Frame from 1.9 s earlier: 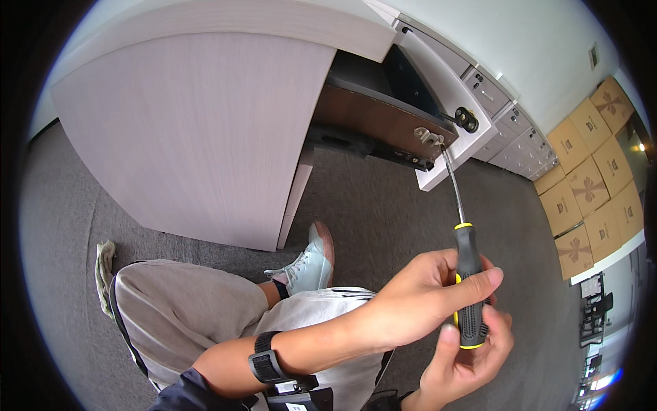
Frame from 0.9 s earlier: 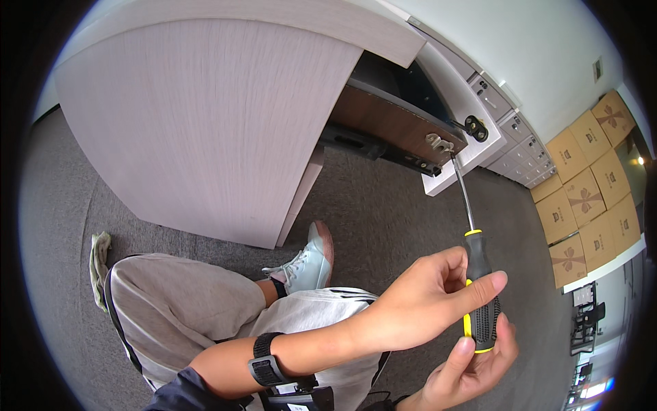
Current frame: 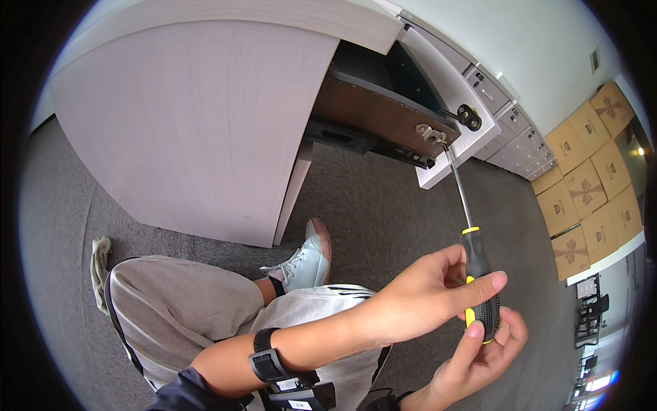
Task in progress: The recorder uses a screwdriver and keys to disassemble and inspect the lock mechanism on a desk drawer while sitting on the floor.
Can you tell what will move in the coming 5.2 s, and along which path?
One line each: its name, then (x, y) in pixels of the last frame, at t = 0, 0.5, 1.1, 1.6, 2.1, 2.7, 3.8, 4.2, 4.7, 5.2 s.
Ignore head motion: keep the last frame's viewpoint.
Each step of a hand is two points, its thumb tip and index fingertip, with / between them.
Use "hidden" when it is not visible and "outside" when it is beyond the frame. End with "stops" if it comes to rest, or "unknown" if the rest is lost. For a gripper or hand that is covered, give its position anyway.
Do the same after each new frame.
black and yellow screwdriver: (475, 257) (477, 257) (485, 255) (480, 259) (482, 255) (469, 263) (479, 261) (486, 257) (469, 262) (471, 310)
small metal lock bracket: (430, 134) (430, 134) (430, 134) (430, 134) (430, 134) (438, 143) (443, 150) (438, 153) (438, 157) hidden
left hand: (491, 276)/(488, 268) (485, 286)/(471, 288) (489, 282)/(488, 281) (483, 279)/(485, 264) (489, 268)/(482, 265) (425, 141)/(442, 157) (431, 143)/(447, 160) (430, 147)/(443, 164) (429, 148)/(446, 162) (432, 199)/(444, 214)
right hand: (486, 321)/(503, 305) (475, 318)/(507, 301) (478, 325)/(515, 304) (465, 330)/(513, 312) (476, 324)/(502, 313) (470, 311)/(487, 293) (476, 322)/(507, 303) (488, 314)/(507, 292) (479, 304)/(516, 285) (478, 350)/(490, 344)

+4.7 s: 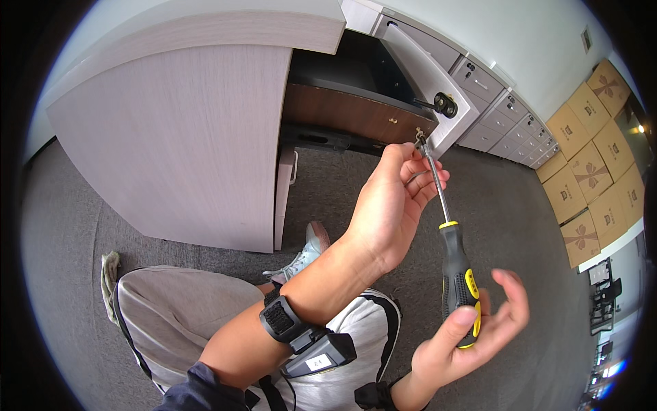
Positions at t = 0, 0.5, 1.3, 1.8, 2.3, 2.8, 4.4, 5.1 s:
black and yellow screwdriver: (455, 255) (464, 305) (457, 352) (422, 331) (410, 348) (388, 366) hidden hidden
small metal lock bracket: (417, 150) hidden hidden (377, 318) (377, 318) (377, 318) hidden hidden
left hand: (408, 142)/(428, 155) (415, 193)/(431, 207) (419, 288)/(412, 286) (396, 281)/(388, 278) (380, 282)/(375, 288) unknown
right hand: (466, 299)/(509, 277) (472, 348)/(487, 340) (481, 362)/(479, 362) (435, 338)/(435, 336) (425, 354)/(422, 352) (399, 372)/(391, 378) (372, 383)/(383, 377) (376, 383)/(383, 378)

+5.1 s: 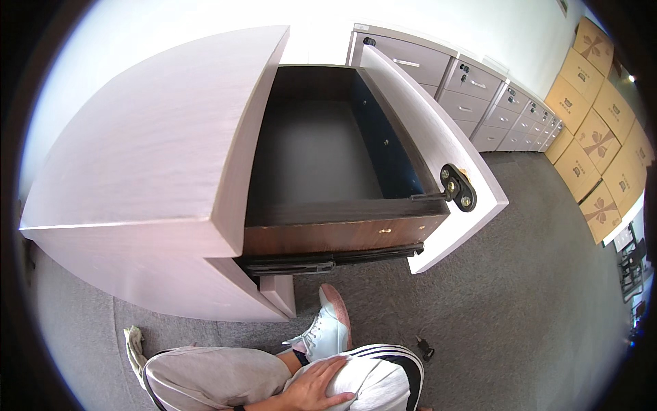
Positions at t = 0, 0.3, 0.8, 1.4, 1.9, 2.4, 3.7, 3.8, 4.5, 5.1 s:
black and yellow screwdriver: hidden hidden hidden hidden hidden hidden hidden hidden (409, 395) (392, 390)
right hand: outside/(419, 406) outside/(417, 409) outside/(423, 408) outside outside outside/(422, 410) outside outside (404, 400)/(412, 401) (394, 400)/(406, 397)

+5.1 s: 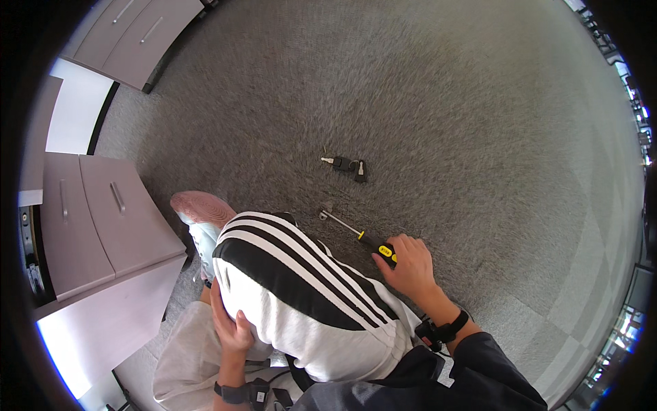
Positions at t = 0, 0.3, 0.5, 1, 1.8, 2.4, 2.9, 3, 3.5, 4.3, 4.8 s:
black and yellow screwdriver: (368, 240) (374, 243) (381, 243) (420, 208) stops
small metal lock bracket: (323, 216) (323, 216) (323, 216) (323, 216) hidden hidden hidden hidden (332, 202) (210, 283) (116, 351)
left hand: (242, 309)/(215, 277) (237, 315)/(210, 284) (235, 316)/(210, 286) (233, 321)/(207, 287) (236, 321)/(209, 287) (233, 321)/(209, 286) (234, 321)/(210, 285) (236, 320)/(209, 285) (238, 318)/(213, 283) (249, 305)/(229, 268) (159, 340)/(167, 328)
right hand: (378, 253)/(391, 241) (381, 262)/(395, 252) (384, 263)/(396, 253) (375, 259)/(376, 224) (305, 264)/(283, 248) (321, 232)/(310, 207) (298, 231)/(290, 204) (301, 209)/(300, 180) (335, 212)/(333, 182) (351, 187)/(354, 188) (177, 336)/(174, 328)

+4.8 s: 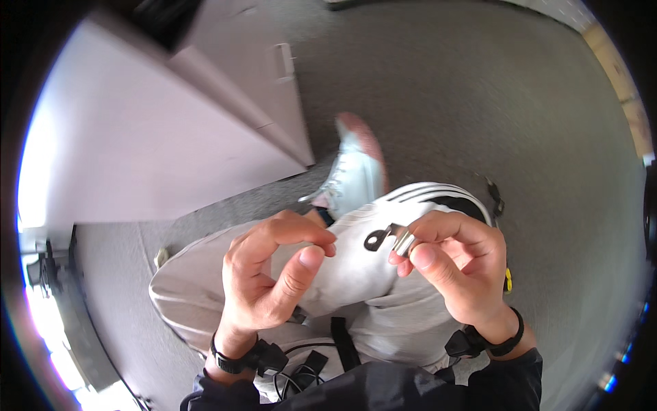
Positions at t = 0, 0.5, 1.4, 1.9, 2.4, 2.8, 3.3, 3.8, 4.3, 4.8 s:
small metal lock bracket: (391, 239) (274, 247) (295, 210) (295, 212) (301, 210) (298, 211) (302, 202) (303, 202) (304, 201) (307, 197)
white cloth with green trim: (161, 258) (161, 258) (172, 290) (126, 334) (128, 300) (205, 304) (198, 304) (202, 302) (200, 316) (204, 318)
left hand: (319, 248)/(324, 237) (174, 287)/(170, 278) (154, 310)/(157, 306) (98, 350)/(98, 340) (88, 332)/(91, 321) (188, 340)/(196, 337) (214, 327)/(200, 322) (199, 320)/(203, 318) (196, 341)/(196, 335) (216, 345)/(217, 344)
right hand: (413, 258)/(403, 246) (289, 247)/(291, 244) (307, 209)/(312, 211) (307, 211)/(313, 215) (314, 210)/(317, 213) (313, 210)/(316, 215) (317, 201)/(320, 206) (318, 201)/(321, 206) (318, 199)/(322, 206) (322, 195)/(324, 203)

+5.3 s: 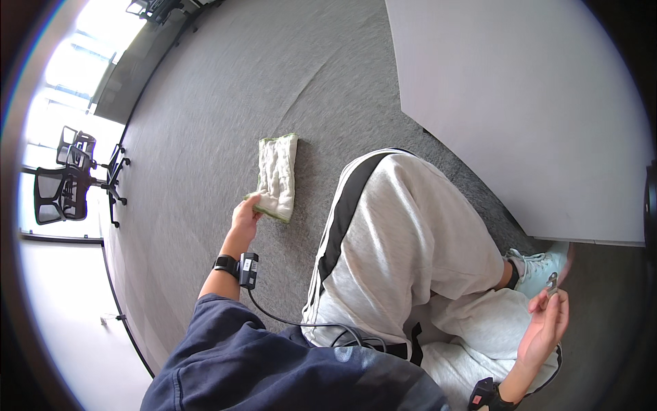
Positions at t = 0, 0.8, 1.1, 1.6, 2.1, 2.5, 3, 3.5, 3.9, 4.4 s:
small metal lock bracket: (551, 283) (552, 284) (551, 283) (549, 281) (550, 282) (547, 280) (548, 286) (577, 305) (562, 293) (559, 313)
white cloth with green trim: (276, 178) (277, 155) (279, 154) (280, 156) (286, 157) (282, 157) (280, 107) (556, 230) (564, 277) (554, 277)
left hand: (256, 193)/(260, 193) (245, 151)/(251, 154) (272, 143)/(261, 137) (295, 154)/(287, 136) (289, 151)/(269, 139) (309, 153)/(284, 137) (246, 94)/(276, 91) (551, 159)/(563, 187) (566, 269)/(557, 243) (547, 230)/(555, 238)
right hand: (556, 294)/(547, 293) (557, 295)/(547, 294) (556, 294)/(547, 295) (553, 291)/(545, 291) (554, 293)/(546, 292) (551, 291)/(543, 290) (553, 298)/(546, 294) (576, 320)/(573, 314) (560, 308)/(557, 311) (557, 319)/(561, 320)

